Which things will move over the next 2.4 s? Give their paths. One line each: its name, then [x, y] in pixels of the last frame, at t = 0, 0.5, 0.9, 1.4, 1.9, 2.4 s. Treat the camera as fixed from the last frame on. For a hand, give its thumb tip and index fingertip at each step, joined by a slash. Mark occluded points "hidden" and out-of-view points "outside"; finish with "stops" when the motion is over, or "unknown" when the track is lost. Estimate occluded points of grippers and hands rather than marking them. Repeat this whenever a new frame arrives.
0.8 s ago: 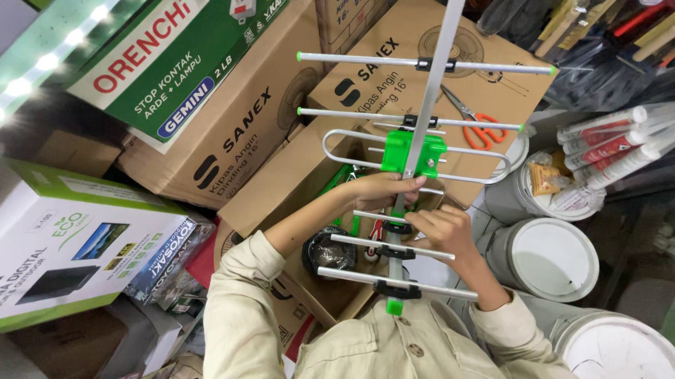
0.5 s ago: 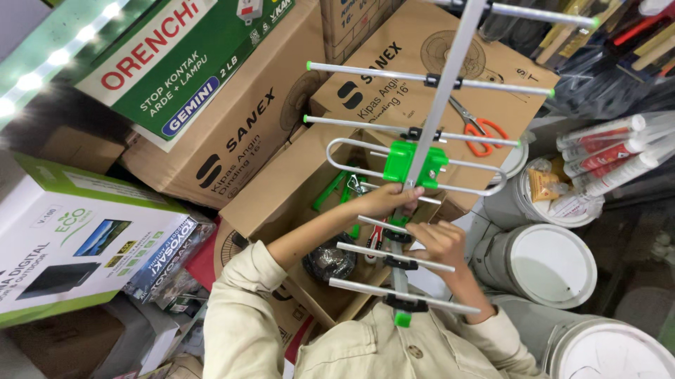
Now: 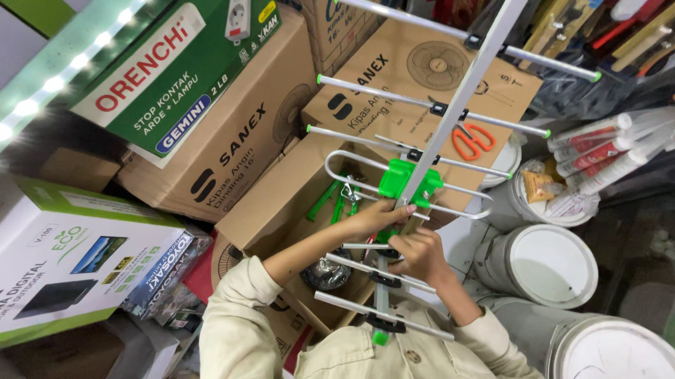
silver and green TV antenna: [412, 183] [409, 180] [412, 181] [409, 183] [415, 182] [431, 185]
left hand: [411, 210]/[416, 215] [409, 206]/[411, 215] [409, 208]/[412, 220] [401, 211]/[403, 223] [358, 273]/[376, 240] [363, 271]/[371, 274]
right hand: [389, 269]/[398, 247] [381, 261]/[400, 246] [375, 259]/[400, 250] [373, 267]/[395, 256] [395, 269]/[397, 249] [401, 272]/[409, 255]

